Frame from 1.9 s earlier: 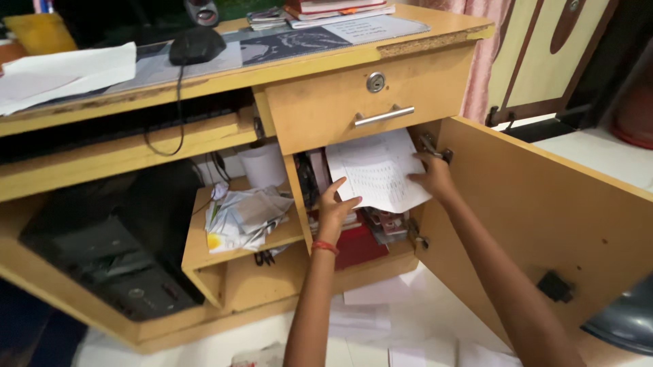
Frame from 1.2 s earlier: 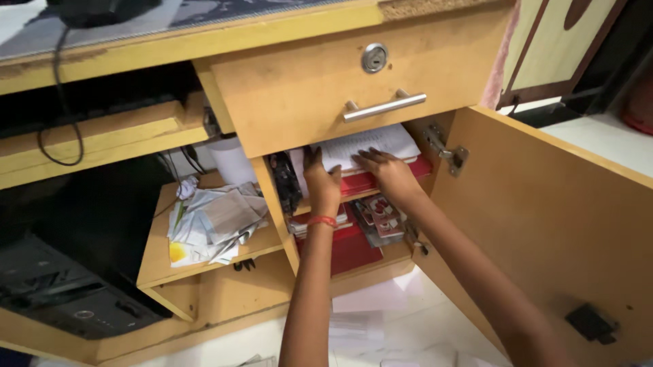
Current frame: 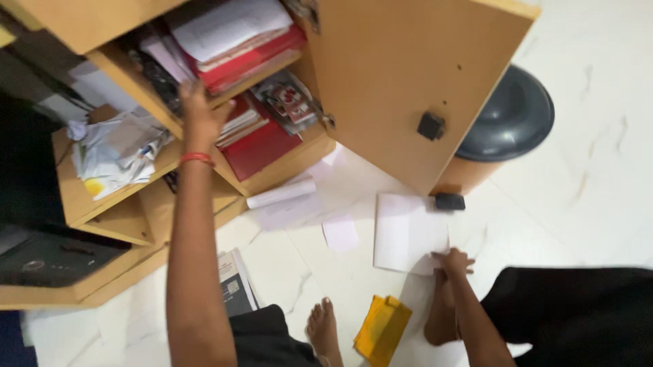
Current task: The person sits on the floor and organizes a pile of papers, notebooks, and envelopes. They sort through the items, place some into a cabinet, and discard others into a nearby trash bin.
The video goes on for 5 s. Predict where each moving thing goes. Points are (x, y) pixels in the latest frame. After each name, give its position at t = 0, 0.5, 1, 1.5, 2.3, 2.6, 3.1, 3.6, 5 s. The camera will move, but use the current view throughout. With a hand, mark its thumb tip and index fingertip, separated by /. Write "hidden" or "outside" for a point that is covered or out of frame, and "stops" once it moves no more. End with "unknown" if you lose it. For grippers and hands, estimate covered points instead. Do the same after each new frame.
bundle of papers with text and cartoon drawings: (410, 233) (391, 235) (384, 245) (380, 238) (376, 158) (371, 137) (333, 126) (362, 162) (370, 155)
left hand: (231, 104)/(207, 77) (355, 217)/(352, 211) (385, 260)/(363, 245) (371, 258)/(367, 259) (315, 203)/(306, 187) (257, 179)/(242, 157) (260, 145)/(235, 113) (318, 175)/(316, 158) (325, 167)/(323, 167)
right hand: (429, 252)/(448, 249) (416, 237)/(421, 221) (405, 250)/(401, 228) (412, 243)/(397, 217) (445, 204)/(451, 175) (468, 201)/(488, 165) (390, 189)/(420, 149) (337, 167)/(339, 161) (421, 158)/(412, 150)

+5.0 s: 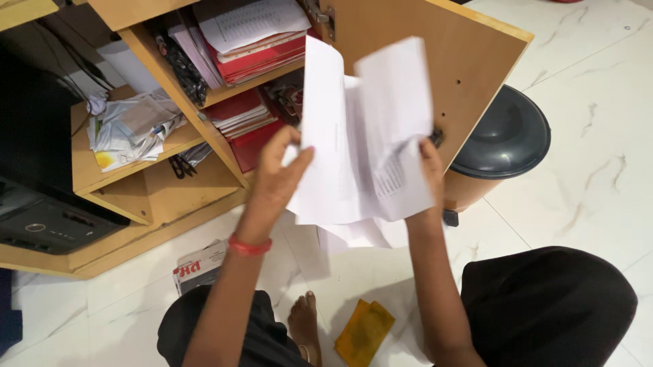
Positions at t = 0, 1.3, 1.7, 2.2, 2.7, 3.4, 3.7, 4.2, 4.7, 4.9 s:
bundle of papers with text and cartoon drawings: (362, 148) (353, 159) (338, 169) (322, 178) (335, 179) (298, 212) (297, 151) (289, 55) (269, 38) (255, 30)
left hand: (316, 150)/(315, 151) (305, 189)/(299, 169) (287, 175)/(279, 152) (289, 184)/(285, 170) (266, 169)/(273, 159) (239, 156)/(228, 132) (241, 152)/(244, 135) (205, 57)/(223, 60) (235, 52)/(226, 47) (224, 43)/(205, 31)
right hand: (408, 151)/(401, 144) (383, 169)/(391, 144) (392, 153)/(385, 150) (374, 175)/(377, 138) (394, 150)/(400, 125) (362, 199)/(354, 177) (352, 138)/(350, 112) (331, 90)/(335, 76) (291, 54)/(297, 50) (287, 27)/(315, 5)

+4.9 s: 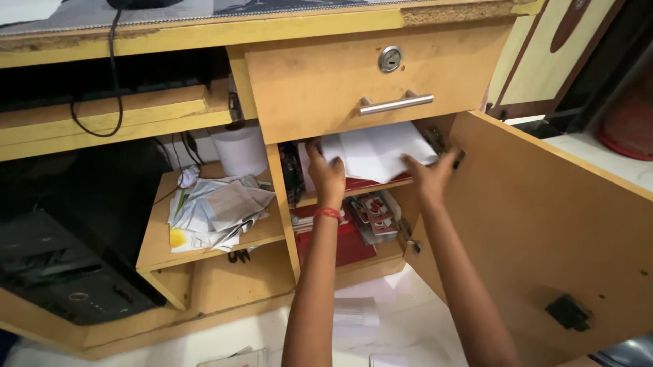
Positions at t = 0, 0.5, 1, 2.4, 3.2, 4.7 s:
bundle of papers with text and cartoon drawings: (375, 152) (361, 138) (381, 143) stops
left hand: (336, 154)/(321, 140) (357, 152)/(334, 133) (360, 167)/(331, 135) (377, 361)/(364, 341) (358, 315)/(350, 298) (378, 318)/(369, 308)
right hand: (407, 155)/(439, 141) (382, 126)/(410, 108) (408, 190)/(415, 172) (397, 356)/(395, 338) (372, 301)/(364, 288) (398, 323)/(390, 314)

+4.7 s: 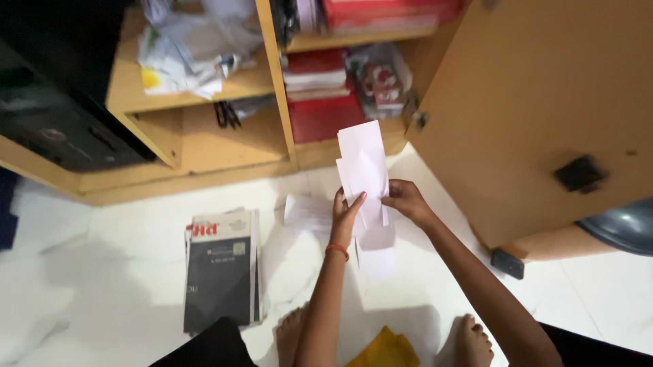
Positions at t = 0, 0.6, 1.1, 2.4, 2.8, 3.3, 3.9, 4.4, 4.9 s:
bunch of long white envelopes: (364, 175) (427, 153) (426, 229) (472, 293) (482, 233) (420, 73) (357, 40) (343, 52) (325, 11)
left hand: (363, 194)/(356, 186) (417, 177)/(429, 153) (420, 220)/(455, 196) (471, 241)/(464, 167) (444, 223)/(457, 186) (318, 51)/(313, 50) (354, 29)/(343, 22) (330, 42)/(330, 44) (338, 39)/(335, 37)
right hand: (382, 200)/(376, 192) (464, 137)/(460, 97) (441, 124)/outside (463, 214)/(460, 139) (529, 192)/(518, 149) (498, 94)/(514, 111) (365, 72)/(367, 42) (353, 77)/(358, 58) (334, 24)/(337, 12)

